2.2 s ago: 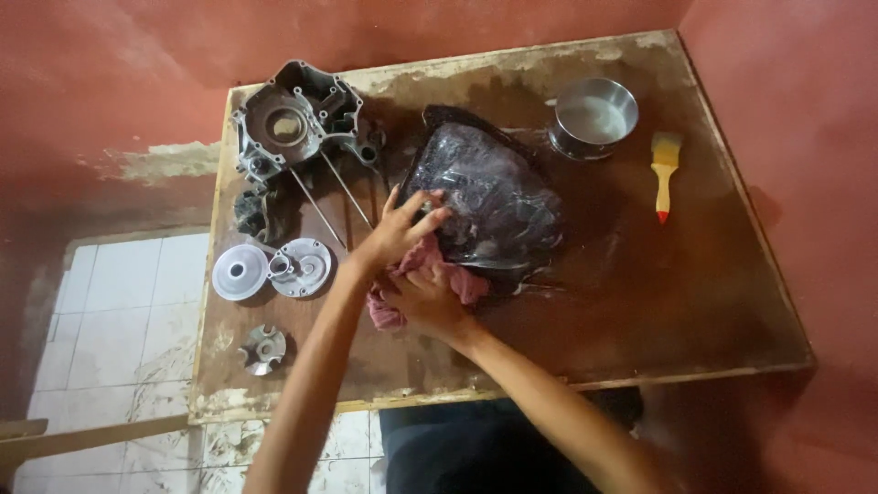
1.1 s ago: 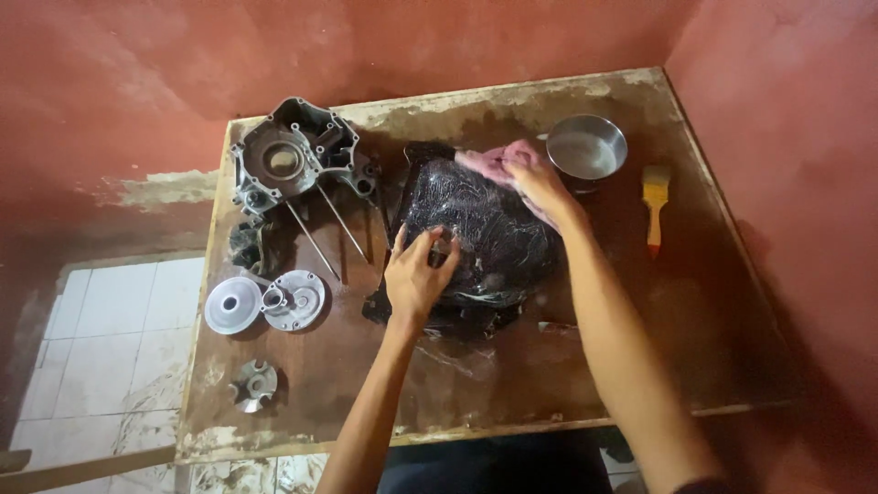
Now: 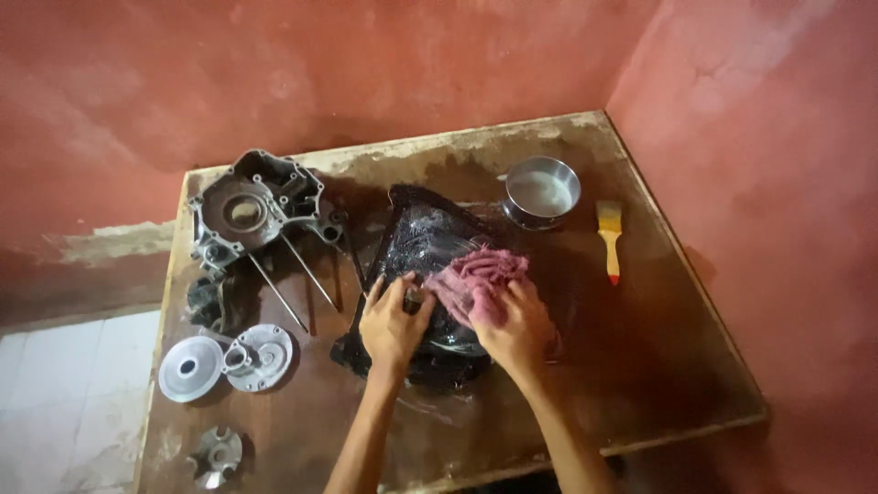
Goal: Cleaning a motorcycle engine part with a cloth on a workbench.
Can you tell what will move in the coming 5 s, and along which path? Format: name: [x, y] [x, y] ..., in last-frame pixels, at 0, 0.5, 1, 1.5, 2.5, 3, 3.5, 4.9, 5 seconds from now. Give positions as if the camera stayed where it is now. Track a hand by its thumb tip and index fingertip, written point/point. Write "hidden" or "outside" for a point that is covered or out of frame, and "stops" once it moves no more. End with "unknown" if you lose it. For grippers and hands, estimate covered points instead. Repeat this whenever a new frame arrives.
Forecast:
pink cloth: [483, 284] [476, 244] [464, 239] [469, 259] [452, 274] [465, 269] [469, 261] [456, 307] [479, 307]
right hand: [478, 294]/[483, 281] [479, 230]/[476, 222] [457, 240]/[466, 232] [450, 272]/[461, 263] [457, 282]/[458, 267] [471, 288]/[478, 264] [489, 260]/[516, 227] [456, 325]/[475, 295] [476, 322]/[498, 297]

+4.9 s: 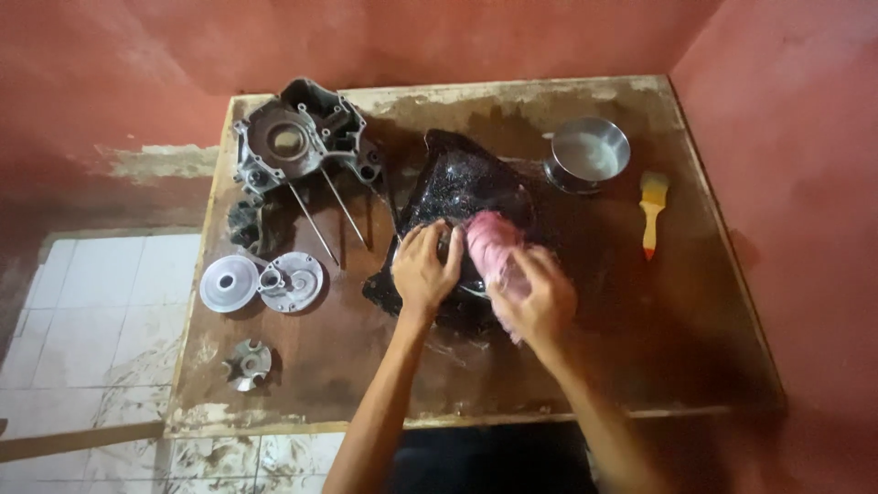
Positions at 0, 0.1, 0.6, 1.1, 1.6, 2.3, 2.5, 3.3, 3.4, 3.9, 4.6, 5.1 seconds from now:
pink cloth: [497, 258] [518, 261] [514, 253] [476, 153] [512, 174] [502, 187] [494, 180] [493, 226] [489, 190] [477, 166] [521, 272] [509, 246]
black engine cover: [461, 231] [461, 230] [463, 228] [467, 230] [465, 227] [476, 250] [476, 244] [476, 242] [478, 245] [469, 247] [470, 238] [467, 231]
right hand: [495, 276]/[518, 248] [514, 276]/[539, 254] [507, 260]/[522, 241] [472, 131]/[467, 123] [519, 158]/[515, 156] [483, 174]/[503, 155] [486, 167]/[495, 156] [485, 222]/[487, 209] [483, 178]/[492, 165] [475, 143]/[492, 135] [518, 282]/[533, 258] [481, 285]/[519, 224]

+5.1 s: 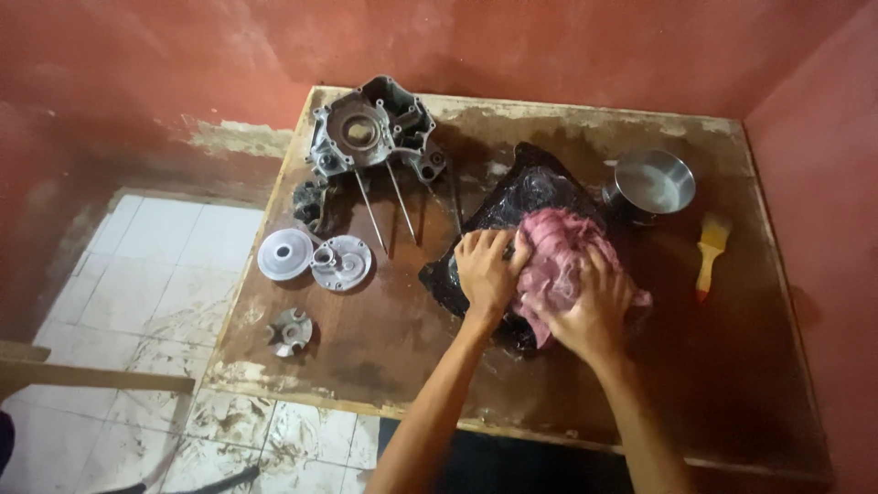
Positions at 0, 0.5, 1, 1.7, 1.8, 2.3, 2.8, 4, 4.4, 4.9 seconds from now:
pink cloth: [562, 266] [560, 266] [561, 254] [616, 240] [594, 243] [565, 257] [559, 278] [523, 345] [476, 324] [589, 344]
right hand: [529, 300]/[577, 247] [512, 314]/[570, 247] [552, 272]/[568, 269] [620, 237]/[629, 246] [591, 245]/[621, 243] [560, 271]/[575, 255] [566, 281]/[570, 277] [513, 375]/[513, 340] [453, 332]/[460, 306] [579, 342]/[596, 326]

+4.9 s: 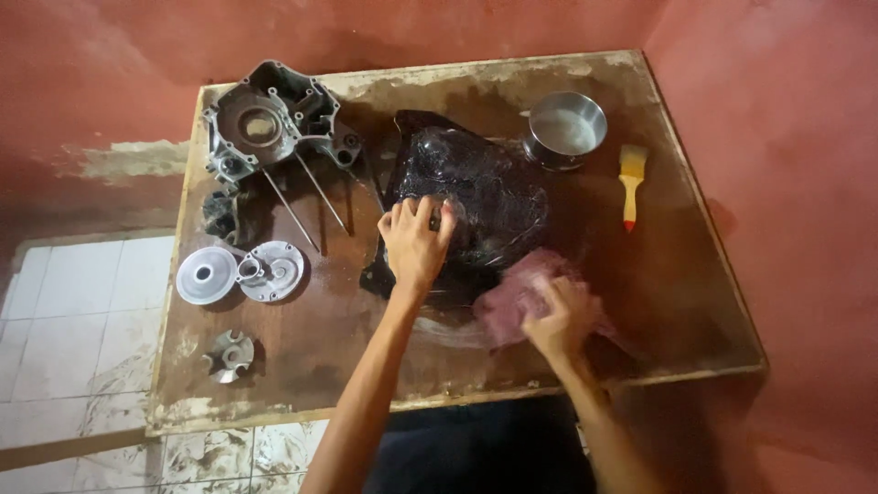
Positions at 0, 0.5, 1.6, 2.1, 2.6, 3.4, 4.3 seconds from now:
pink cloth: [532, 295] [461, 183] [464, 129] [517, 217] [480, 161] [481, 133] [462, 184]
left hand: [446, 206]/[434, 207] [442, 213]/[428, 210] [426, 207]/[419, 210] [442, 211]/[434, 213] stops
right hand: [524, 295]/[535, 277] [459, 200]/[461, 179] [478, 117]/[481, 117] [506, 224]/[519, 201] [468, 187]/[485, 156] [469, 147]/[492, 131] [457, 220]/[466, 184]

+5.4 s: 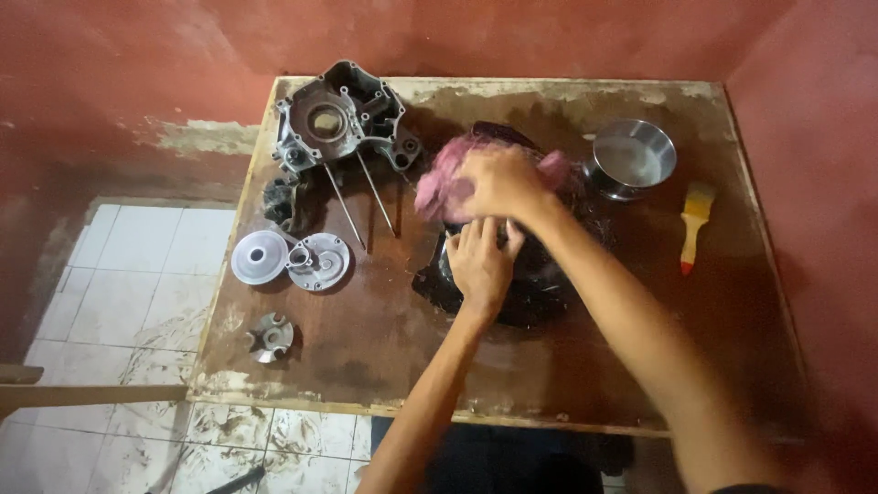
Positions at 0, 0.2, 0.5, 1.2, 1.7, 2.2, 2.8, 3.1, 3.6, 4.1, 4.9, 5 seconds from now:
pink cloth: [466, 174] [486, 150] [535, 193] [570, 261] [570, 230] [607, 221] [597, 211] [590, 213] [601, 217] [608, 215] [566, 249] [587, 218]
right hand: [458, 184]/[468, 167] [479, 184]/[497, 166] [531, 214]/[544, 198] [570, 266]/[588, 263] [561, 245]/[565, 228] [590, 230]/[611, 244] [598, 212]/[623, 215] [585, 226]/[602, 225] [596, 226]/[615, 232] [601, 223]/[625, 230] [561, 262]/[570, 260] [581, 230]/[600, 232]

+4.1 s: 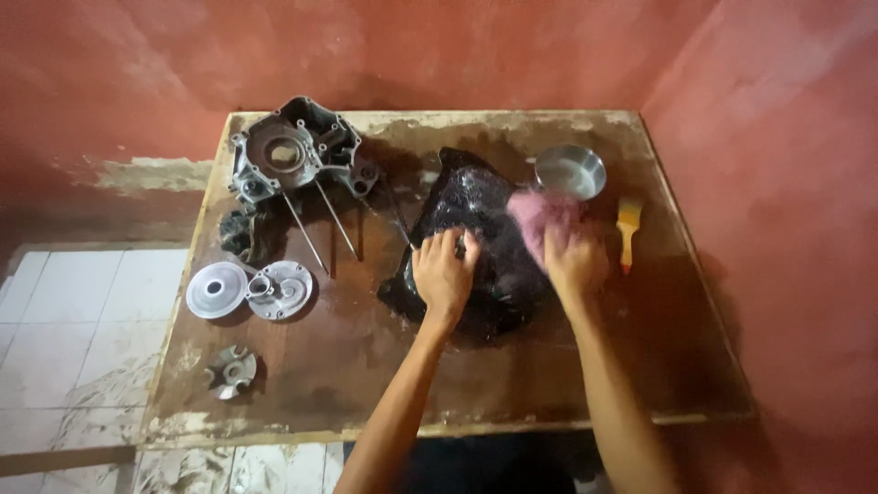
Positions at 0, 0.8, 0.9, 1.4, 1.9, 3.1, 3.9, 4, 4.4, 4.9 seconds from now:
pink cloth: [546, 220] [512, 253] [529, 224] [532, 211] [521, 222] [535, 253] [503, 250] [514, 229] [499, 238] [512, 221]
right hand: [540, 227]/[563, 233] [508, 265]/[517, 263] [524, 235]/[541, 236] [529, 218]/[546, 210] [524, 225]/[540, 219] [521, 265]/[525, 255] [515, 259]/[536, 247] [519, 229]/[552, 226] [504, 247]/[517, 238] [513, 229]/[531, 226]

